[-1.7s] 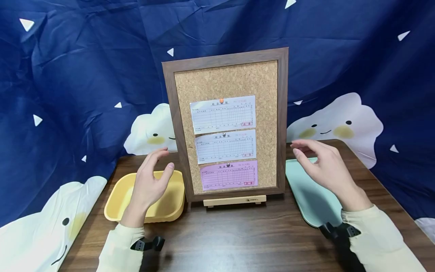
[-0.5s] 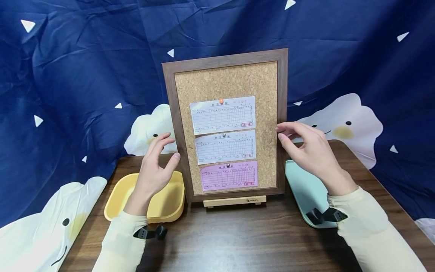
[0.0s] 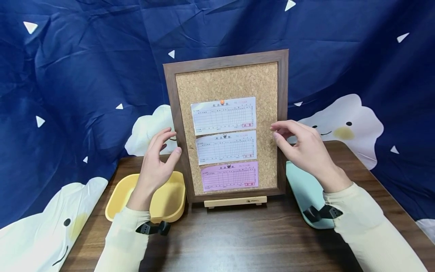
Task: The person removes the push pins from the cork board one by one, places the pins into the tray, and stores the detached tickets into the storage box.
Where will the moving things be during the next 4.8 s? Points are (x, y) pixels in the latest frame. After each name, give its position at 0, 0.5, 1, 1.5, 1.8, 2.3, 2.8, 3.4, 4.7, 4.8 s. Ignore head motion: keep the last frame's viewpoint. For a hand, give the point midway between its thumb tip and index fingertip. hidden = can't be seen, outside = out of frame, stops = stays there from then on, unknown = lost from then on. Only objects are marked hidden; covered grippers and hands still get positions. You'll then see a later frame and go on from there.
left hand: (183, 141) (185, 135) (185, 131) (186, 126) (188, 122) (191, 119) (194, 115) (197, 113) (201, 115) (201, 116)
right hand: (279, 131) (275, 128) (270, 125) (260, 122) (257, 119) (249, 114) (244, 108) (234, 103) (229, 102) (229, 103)

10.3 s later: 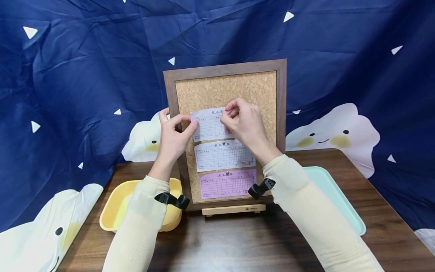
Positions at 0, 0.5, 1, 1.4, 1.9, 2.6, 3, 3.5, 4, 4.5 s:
white paper ticket: (220, 124) (220, 123) (218, 124) (216, 122) (211, 123) (204, 122) (200, 122) (196, 121) (193, 121) (192, 122)
left hand: (201, 123) (199, 124) (195, 123) (192, 122) (189, 123) (182, 123) (178, 123) (175, 122) (173, 122) (170, 122)
right hand: (231, 113) (232, 116) (235, 116) (238, 117) (243, 117) (250, 117) (255, 116) (257, 115) (259, 114) (262, 116)

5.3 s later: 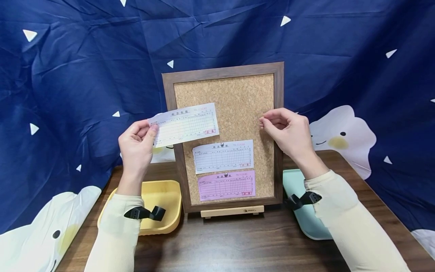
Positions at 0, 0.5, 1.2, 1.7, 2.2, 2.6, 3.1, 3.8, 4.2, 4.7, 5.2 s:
white paper ticket: (184, 125) (181, 127) (178, 129) (176, 130) (175, 130) (172, 131) (170, 132) (167, 135) (166, 135) (165, 137) (163, 138)
left hand: (162, 124) (158, 125) (155, 126) (153, 127) (152, 127) (150, 129) (147, 131) (144, 134) (143, 134) (141, 136) (139, 136)
right hand: (267, 119) (273, 120) (280, 123) (281, 126) (285, 125) (286, 127) (288, 130) (296, 130) (299, 132) (302, 134) (301, 135)

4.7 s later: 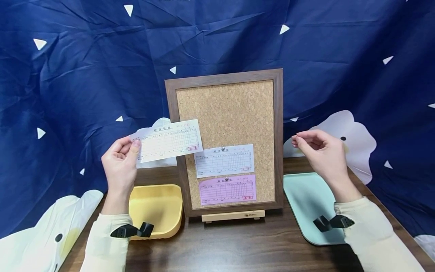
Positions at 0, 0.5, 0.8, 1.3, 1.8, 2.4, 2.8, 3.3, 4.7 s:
white paper ticket: (167, 141) (165, 142) (164, 143) (161, 145) (156, 148) (154, 152) (151, 154) (150, 157) (143, 165)
left hand: (144, 140) (142, 140) (140, 141) (138, 145) (133, 147) (131, 151) (129, 154) (128, 157) (122, 164)
right hand: (301, 138) (300, 139) (303, 140) (307, 142) (310, 144) (314, 149) (315, 151) (316, 154) (320, 161)

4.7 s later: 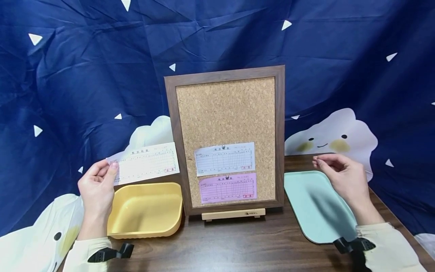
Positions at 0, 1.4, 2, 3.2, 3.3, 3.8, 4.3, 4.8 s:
white paper ticket: (143, 163) (140, 172) (139, 175) (139, 182) (139, 183) (138, 185) (136, 189) (136, 193)
left hand: (121, 163) (117, 170) (117, 173) (117, 179) (116, 179) (115, 182) (114, 185) (116, 189)
right hand: (322, 160) (321, 166) (320, 166) (323, 172) (323, 173) (323, 175) (323, 177) (323, 180)

